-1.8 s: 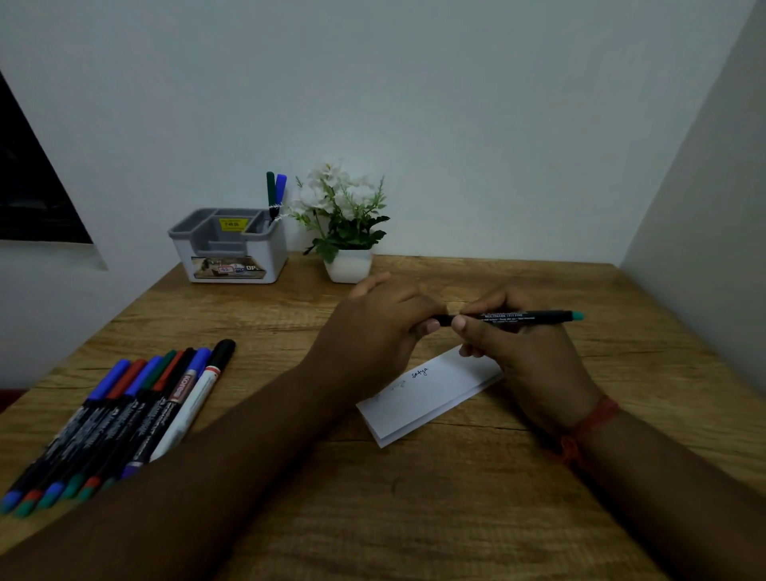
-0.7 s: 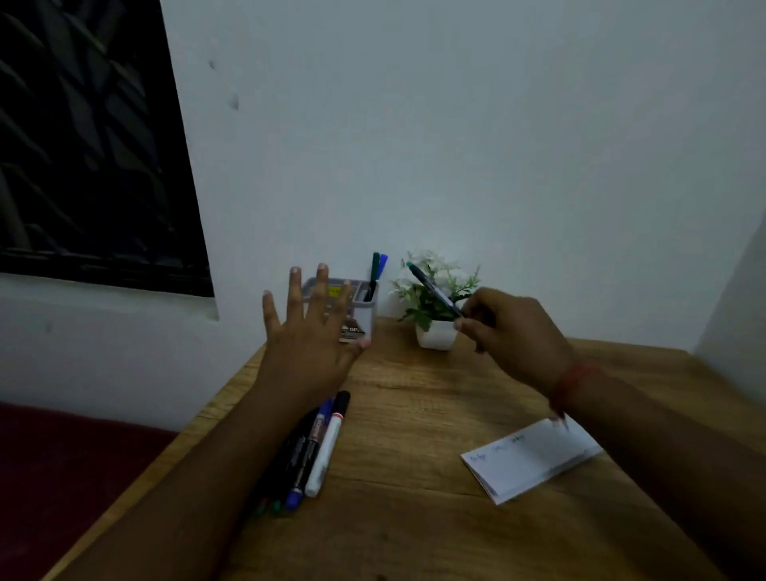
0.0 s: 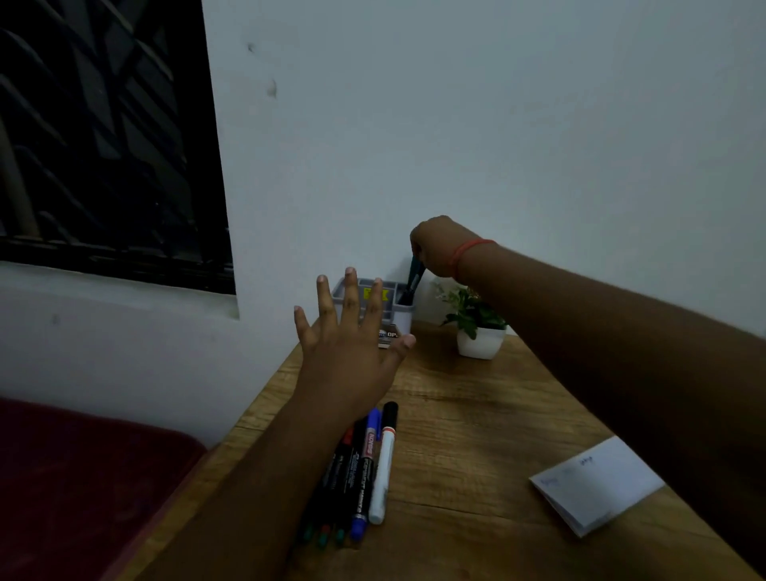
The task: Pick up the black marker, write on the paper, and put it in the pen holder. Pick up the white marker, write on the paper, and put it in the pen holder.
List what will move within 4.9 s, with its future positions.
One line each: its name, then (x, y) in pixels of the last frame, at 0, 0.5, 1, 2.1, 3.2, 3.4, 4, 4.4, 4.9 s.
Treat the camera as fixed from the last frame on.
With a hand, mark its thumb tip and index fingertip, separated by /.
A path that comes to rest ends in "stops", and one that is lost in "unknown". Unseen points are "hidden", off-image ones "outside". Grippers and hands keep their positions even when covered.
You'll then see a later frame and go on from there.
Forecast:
white whiteboard marker: (384, 461) (384, 461) (384, 461) (669, 429) (714, 418) (710, 417) (699, 427) (687, 442) (676, 441)
thick black marker cap: (390, 414) (390, 414) (390, 414) (607, 417) (552, 415) (550, 415) (578, 420) stops
left hand: (409, 333)/(373, 276) (403, 368)/(386, 315) (390, 416)/(420, 412) (603, 394)/(614, 429) (560, 416)/(551, 408) (560, 409)/(544, 383) (587, 418)/(559, 353) (583, 420)/(556, 357) (581, 418)/(552, 357)
right hand: (430, 254)/(424, 251) (439, 236)/(434, 221) (627, 413)/(616, 380) (637, 420)/(639, 427) (657, 399)/(663, 406) (657, 397)/(656, 402) (644, 438)/(644, 435) (632, 451)/(637, 451) (626, 450)/(630, 452)

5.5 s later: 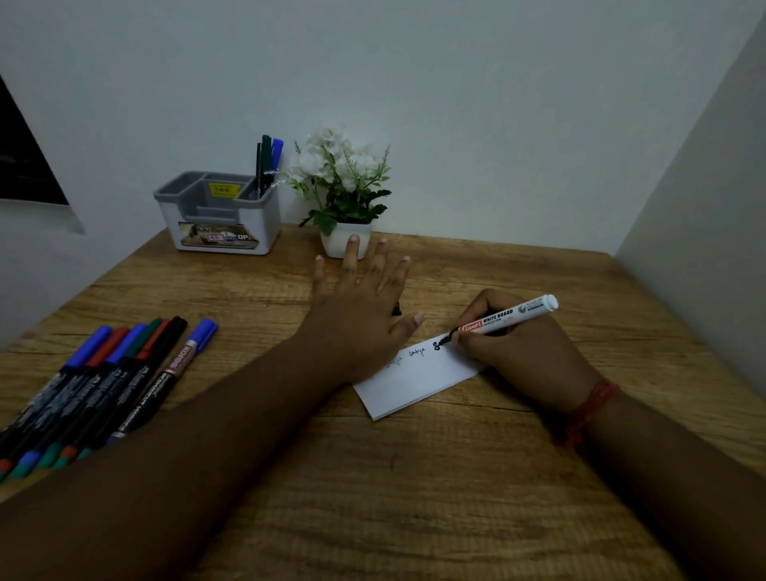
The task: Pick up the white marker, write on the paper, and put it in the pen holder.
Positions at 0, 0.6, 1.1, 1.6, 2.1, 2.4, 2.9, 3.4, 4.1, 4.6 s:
white whiteboard marker: (502, 319) (506, 317) (510, 314) (535, 299) (518, 302) (511, 304) (508, 307) (503, 304) (483, 264) (280, 165)
thick black marker cap: (396, 310) (396, 310) (396, 310) (396, 310) (396, 310) (403, 297) (425, 297) (443, 301) (415, 270) (280, 215)
left hand: (419, 310)/(404, 250) (421, 311)/(406, 251) (420, 312)/(407, 250) (421, 306)/(408, 247) (390, 307)/(386, 271) (396, 297)/(405, 281) (414, 295)/(430, 286) (426, 301)/(433, 301) (387, 230)/(369, 175) (182, 229)/(160, 163)
right hand: (458, 335)/(461, 337) (462, 332)/(467, 334) (468, 328)/(471, 330) (484, 305)/(489, 304) (486, 297)/(480, 286) (481, 298)/(476, 293) (474, 302)/(471, 298) (486, 297)/(482, 305) (457, 267)/(453, 265) (261, 170)/(270, 171)

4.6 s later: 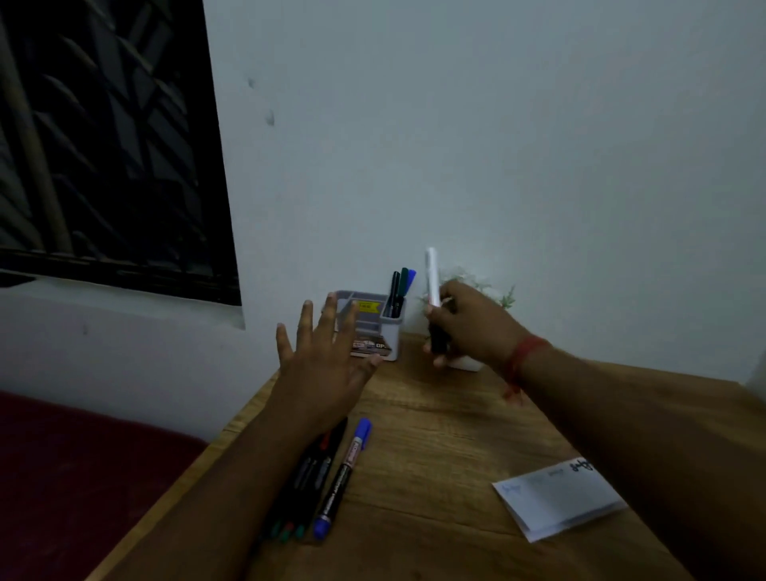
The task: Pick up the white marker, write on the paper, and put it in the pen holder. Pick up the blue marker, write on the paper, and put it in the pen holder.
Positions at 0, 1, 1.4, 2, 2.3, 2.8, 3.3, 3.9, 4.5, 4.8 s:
white whiteboard marker: (434, 300) (383, 297) stops
blue permanent marker: (343, 476) (343, 476) (343, 476) (419, 483) (459, 466) (568, 424) (651, 429) (672, 431) (649, 428) (682, 425)
thick black marker cap: (439, 340) (388, 287) stops
blue marker cap: (361, 431) (361, 431) (361, 431) (395, 440) (417, 437) (515, 410) (586, 425) (525, 428) (530, 440) (530, 440)
left hand: (377, 351)/(353, 297) (365, 359)/(345, 312) (362, 412)/(387, 383) (397, 446)/(407, 440) (419, 440)/(430, 435) (507, 404)/(511, 406) (569, 414)/(570, 417) (522, 432)/(521, 421) (544, 427)/(526, 370) (552, 436)/(531, 375)
right hand: (427, 306)/(429, 305) (402, 269)/(387, 262) (470, 375)/(443, 353) (608, 456)/(579, 423) (590, 465)/(564, 440) (553, 476)/(546, 435) (603, 416)/(606, 430) (616, 412)/(605, 408) (597, 426)/(586, 419) (618, 432)/(614, 419)

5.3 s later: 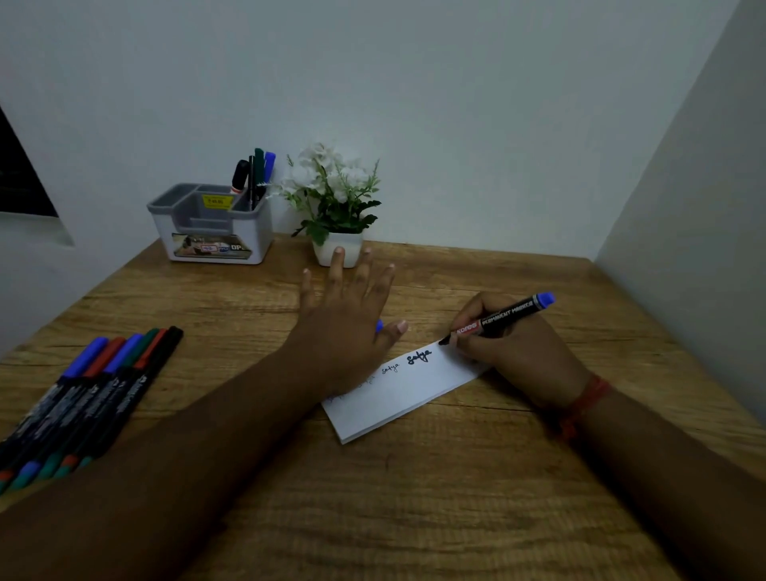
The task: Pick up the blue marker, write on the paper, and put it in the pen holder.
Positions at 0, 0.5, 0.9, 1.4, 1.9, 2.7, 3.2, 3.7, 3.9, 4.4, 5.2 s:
blue permanent marker: (498, 319) (497, 324) (498, 318) (502, 315) (506, 316) (552, 293) (511, 307) (486, 311) (486, 312) (476, 318) (473, 271)
blue marker cap: (379, 326) (379, 326) (379, 326) (379, 326) (379, 326) (379, 326) (371, 327) (391, 309) (393, 309) (408, 316) (414, 295)
left hand: (403, 319)/(389, 259) (403, 319)/(389, 260) (403, 319)/(390, 261) (404, 319)/(391, 260) (403, 319)/(391, 260) (402, 312)/(390, 256) (367, 317)/(371, 313) (381, 305)/(389, 300) (385, 306)/(394, 300) (402, 313)/(409, 308) (392, 268)/(392, 248)
right hand: (455, 340)/(455, 335) (452, 345)/(453, 342) (458, 338)/(460, 337) (461, 335)/(463, 335) (467, 337)/(468, 336) (501, 292)/(509, 285) (481, 305)/(474, 288) (470, 319)/(460, 299) (471, 318)/(458, 302) (463, 324)/(454, 310) (461, 258)/(440, 273)

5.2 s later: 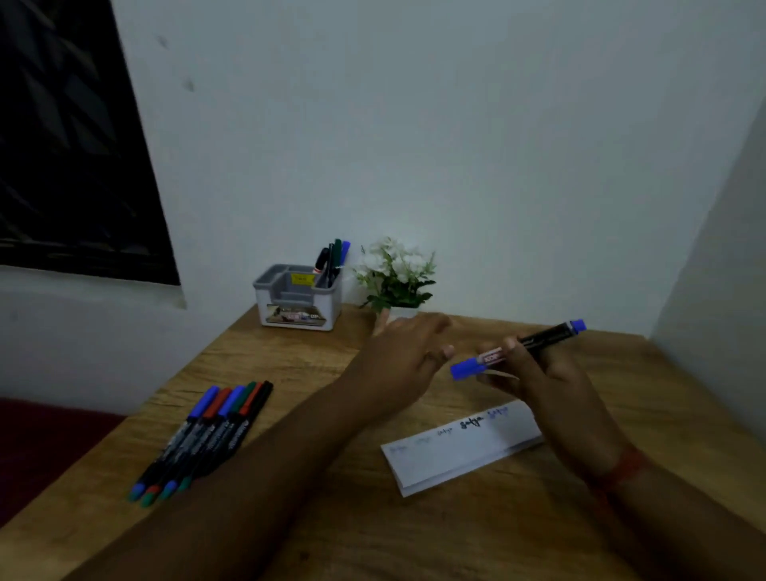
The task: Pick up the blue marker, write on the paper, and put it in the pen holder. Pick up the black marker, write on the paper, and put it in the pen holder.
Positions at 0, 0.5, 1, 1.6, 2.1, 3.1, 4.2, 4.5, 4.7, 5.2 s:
blue permanent marker: (519, 349) (355, 279) (327, 252) (314, 268) stops
black marker with green end: (242, 429) (242, 429) (242, 429) (242, 429) (242, 429) (368, 399) (494, 371) (537, 360) (537, 355) (526, 384)
blue marker cap: (467, 368) (359, 320) (337, 290) (317, 265) stops
slim black marker cap: (262, 392) (262, 392) hidden hidden hidden hidden (443, 377) (416, 369) (425, 352) (424, 392)
left hand: (449, 344)/(447, 326) (282, 324)/(265, 268) (279, 341)/(265, 287) (279, 348)/(269, 299) (262, 398)/(292, 388) (365, 390)/(336, 393) (435, 360)/(433, 390) (409, 350)/(410, 377) (415, 344)/(413, 355) (432, 383)/(416, 356)
right hand: (508, 339)/(489, 350) (341, 290)/(345, 290) (328, 236)/(327, 231) (317, 249)/(298, 235) (395, 384)/(383, 364) (438, 417)/(416, 392) (461, 372)/(465, 373) (487, 346)/(496, 357) (495, 344)/(501, 346) (478, 373)/(485, 367)

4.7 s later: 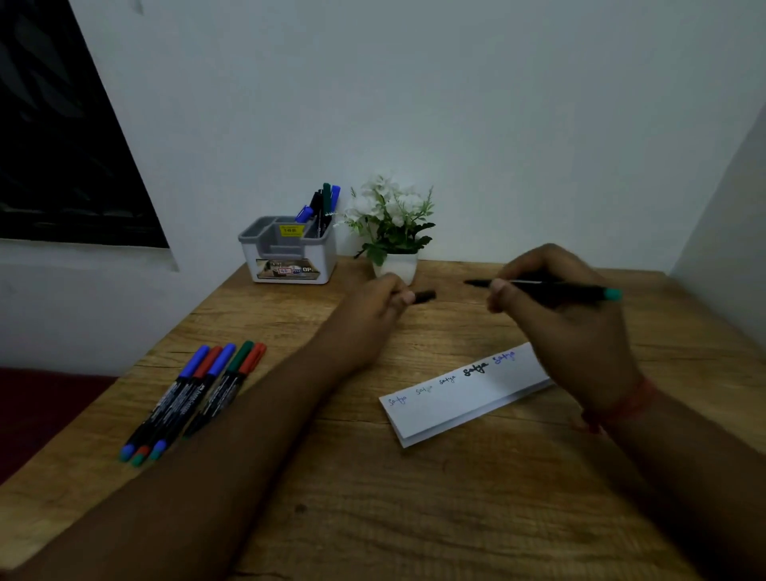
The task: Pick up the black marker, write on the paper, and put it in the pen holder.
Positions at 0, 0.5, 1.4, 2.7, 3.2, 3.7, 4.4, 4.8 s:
black marker with green end: (545, 289) (531, 322) (460, 400) (467, 396) (470, 395) (469, 391) (547, 296) (523, 313)
slim black marker cap: (421, 297) (422, 340) stops
left hand: (410, 289)/(409, 301) (430, 330)/(414, 303) (445, 340)/(430, 287) (448, 342)/(432, 284) (449, 343)/(431, 285) (447, 343)/(431, 285) (424, 337)/(418, 298) (425, 335)/(429, 331)
right hand: (497, 281)/(504, 283) (479, 315)/(487, 308) (414, 416)/(410, 409) (418, 416)/(420, 416) (423, 418)/(424, 417) (424, 412)/(425, 414) (490, 291)/(495, 279) (485, 313)/(480, 306)

